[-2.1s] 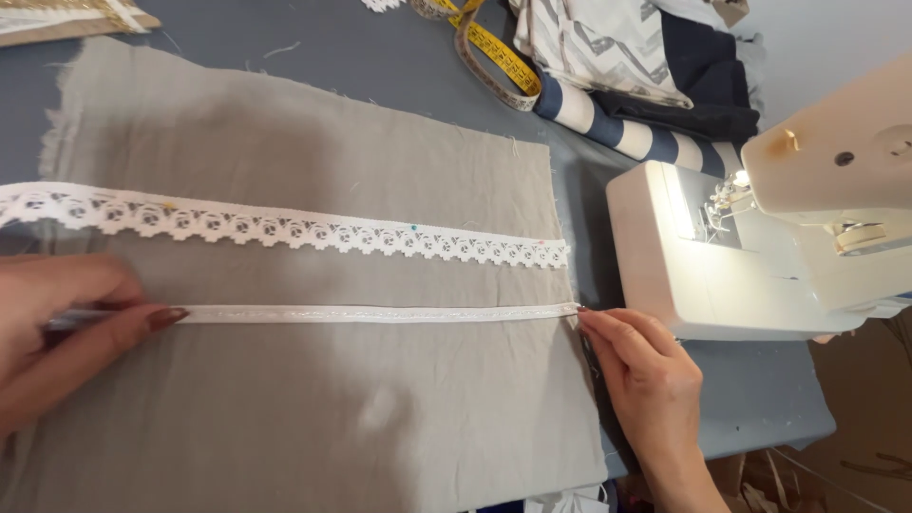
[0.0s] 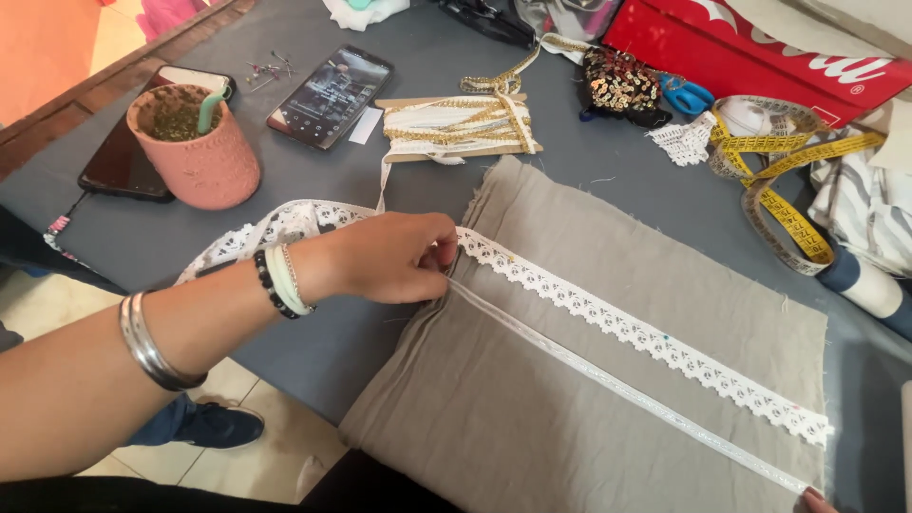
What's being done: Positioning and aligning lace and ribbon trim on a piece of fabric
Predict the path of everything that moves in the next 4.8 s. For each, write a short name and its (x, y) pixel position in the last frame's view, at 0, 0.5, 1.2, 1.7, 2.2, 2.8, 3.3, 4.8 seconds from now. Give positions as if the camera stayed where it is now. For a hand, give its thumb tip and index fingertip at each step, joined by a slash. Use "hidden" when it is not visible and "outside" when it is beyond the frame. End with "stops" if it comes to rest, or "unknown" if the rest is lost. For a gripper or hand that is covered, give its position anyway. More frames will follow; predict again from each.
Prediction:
narrow white satin ribbon: (584, 365) (583, 365) (577, 356) (577, 358) (564, 358) (539, 350) stops
left hand: (437, 284)/(442, 267) (439, 295)/(450, 262) (427, 280)/(441, 278) (436, 289)/(455, 275) (428, 284)/(428, 271) outside/(784, 467) stops

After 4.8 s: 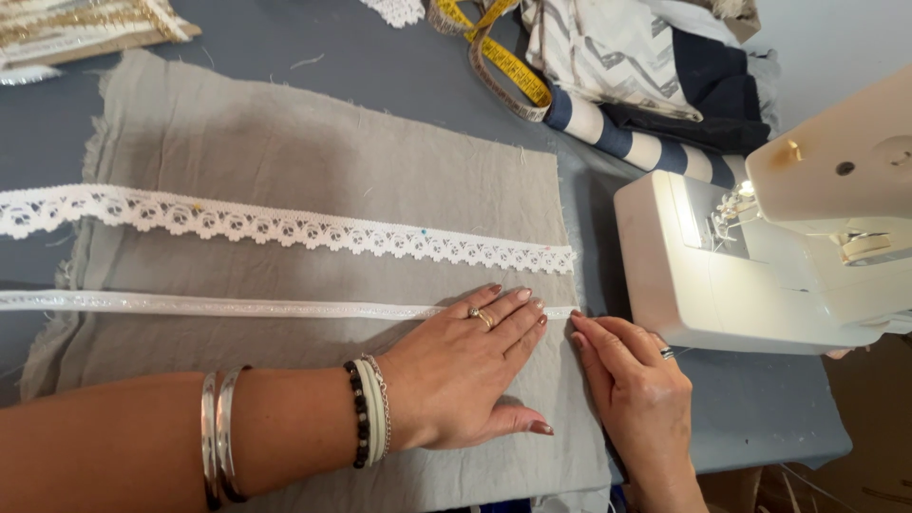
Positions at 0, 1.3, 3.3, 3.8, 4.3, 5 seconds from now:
narrow white satin ribbon: (292, 308) (293, 307) hidden (309, 272) (301, 316) (295, 320)
right hand: (584, 333)/(577, 317) (593, 334)/(585, 318) outside outside (594, 298)/(592, 294) (666, 418)/(658, 407)

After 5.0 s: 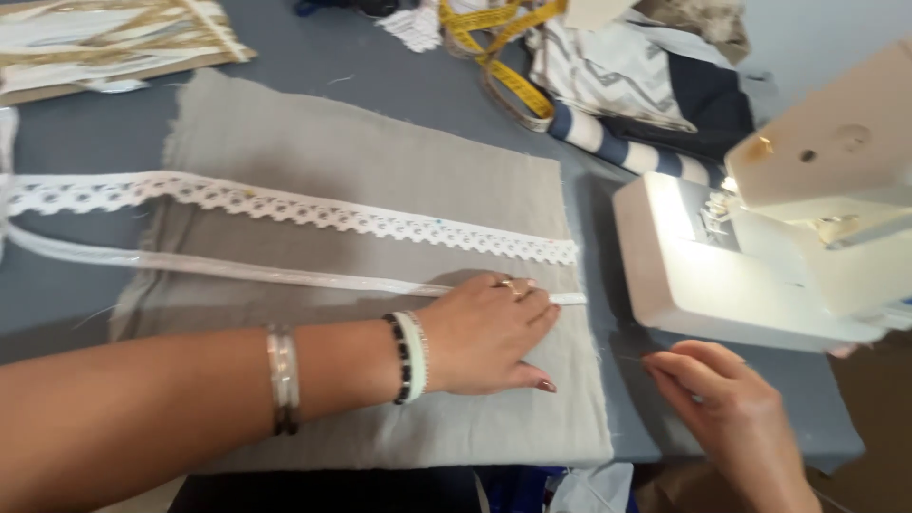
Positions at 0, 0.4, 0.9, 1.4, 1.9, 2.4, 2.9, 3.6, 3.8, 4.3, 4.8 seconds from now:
pink-headed sewing pin: (636, 359) (589, 302) (594, 306) hidden hidden hidden (573, 290) (574, 296) (575, 287) (566, 290) (564, 290)
left hand: (552, 390)/(551, 307) (574, 384)/(536, 315) (567, 376)/(544, 301) stops
right hand: (659, 378)/(651, 367) (608, 317)/(601, 305) (613, 312)/(607, 305) (621, 328)/(607, 317) (638, 344)/(629, 339) (628, 363)/(634, 353) (603, 297)/(585, 286) (608, 295)/(586, 292) (614, 281)/(590, 285) (590, 286)/(577, 286) (592, 288)/(574, 290)

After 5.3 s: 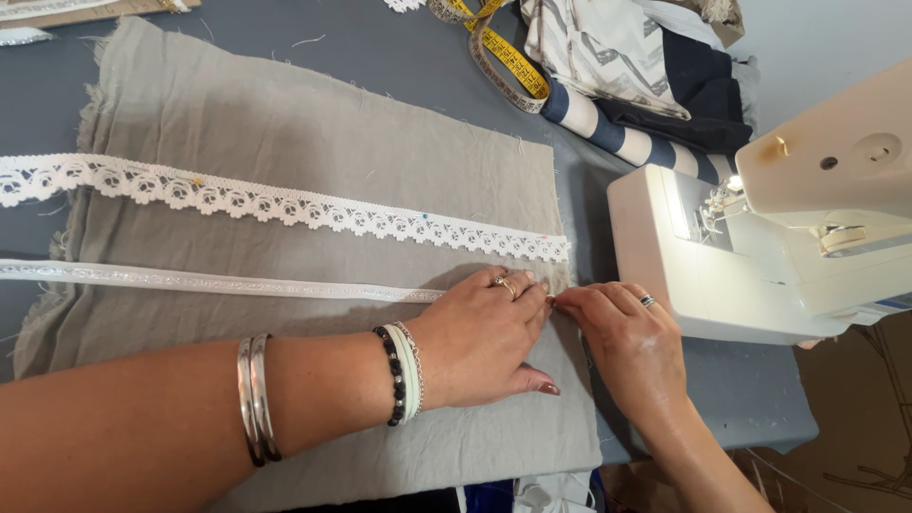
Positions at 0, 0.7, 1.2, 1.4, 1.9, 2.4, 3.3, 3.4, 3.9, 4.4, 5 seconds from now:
narrow white satin ribbon: (285, 288) (284, 287) (287, 289) (289, 289) (290, 289) (293, 288) (300, 291) (285, 294) (301, 309) (292, 297) (332, 293)
left hand: (548, 386)/(541, 303) (544, 390)/(533, 316) (557, 400)/(529, 317) (555, 397)/(532, 318) (556, 397)/(542, 312) (554, 397)/(536, 322) (457, 343)/(444, 357) (425, 350)/(378, 372) (213, 301)/(185, 295) (122, 291)/(67, 304) (36, 269)/outside
right hand: (569, 305)/(566, 301) (576, 304)/(573, 301) (576, 302)/(569, 301) (577, 302)/(570, 301) (577, 303)/(567, 300) (622, 327)/(569, 296) (597, 336)/(562, 302) (599, 341)/(562, 303) (519, 397)/(523, 295) (491, 415)/(488, 300) (527, 321)/(510, 288)

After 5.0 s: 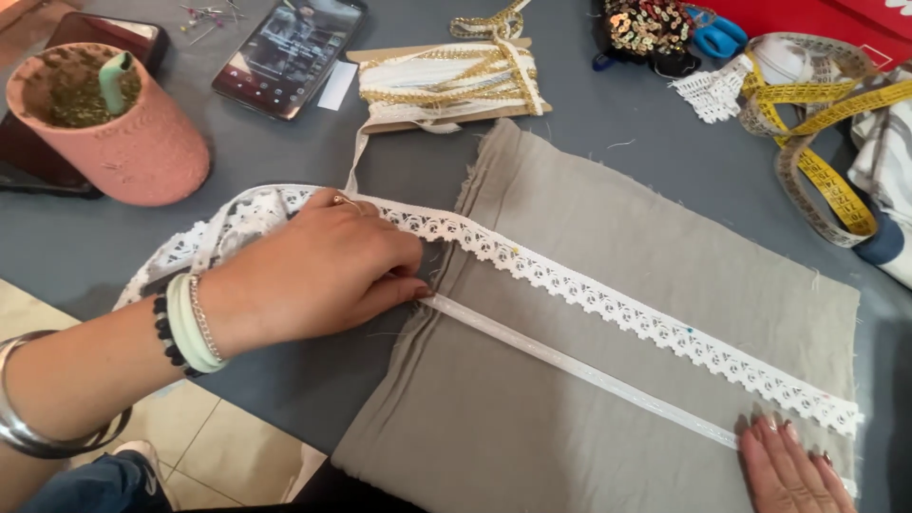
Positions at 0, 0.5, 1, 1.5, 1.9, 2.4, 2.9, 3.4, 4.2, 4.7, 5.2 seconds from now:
narrow white satin ribbon: (577, 368) (581, 372) (646, 428) (653, 427) (651, 425) (662, 428) (663, 428) (649, 433) (638, 432) (647, 439) (656, 443)
left hand: (419, 288)/(379, 290) (422, 292)/(386, 285) (392, 284)/(365, 301) (402, 308)/(375, 308) (430, 324)/(396, 317) (429, 294)/(431, 301) (409, 302)/(413, 274) (379, 298)/(397, 310) (373, 299)/(404, 300) (421, 360)/(371, 328) (403, 368)/(387, 308)
right hand: (762, 476)/(750, 428) (658, 511)/(643, 402) (473, 466)/(469, 343) (472, 471)/(468, 347) (472, 469)/(468, 345) (474, 472)/(476, 345) (474, 473)/(474, 346) (470, 471)/(466, 345) (469, 483)/(461, 355) stops

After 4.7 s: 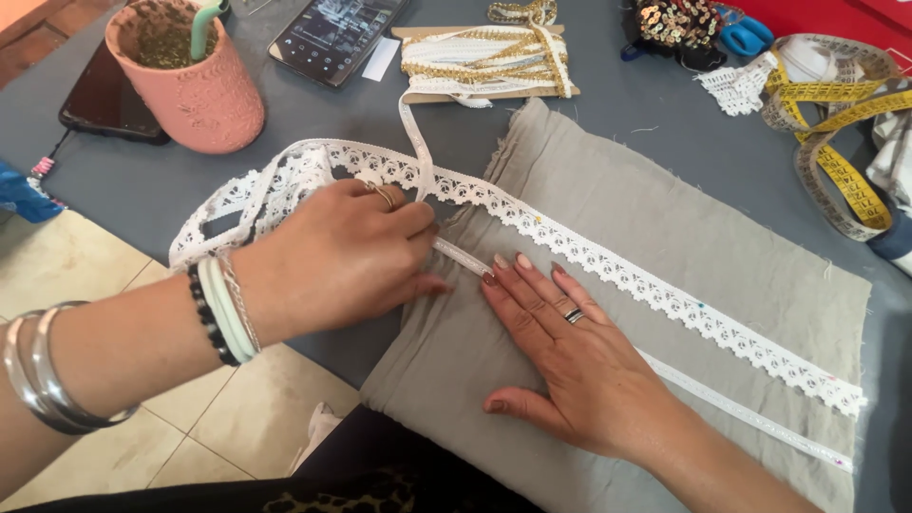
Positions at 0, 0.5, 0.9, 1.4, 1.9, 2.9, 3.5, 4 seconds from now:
narrow white satin ribbon: (651, 363) (660, 369) (657, 367) (678, 385) (669, 378) (572, 321) (568, 313) (566, 315)
left hand: (446, 289)/(402, 255) (428, 297)/(417, 239) (427, 296)/(409, 245) (425, 292)/(412, 234) (436, 323)/(466, 243) (447, 364)/(454, 247) (447, 351)/(455, 239) (454, 345)/(456, 239)
right hand: (483, 402)/(484, 285) (486, 403)/(487, 287) (486, 407)/(481, 293) (456, 388)/(445, 275) (439, 386)/(439, 263) (694, 511)/(734, 403) (757, 487)/(806, 417) (835, 429)/(862, 471)

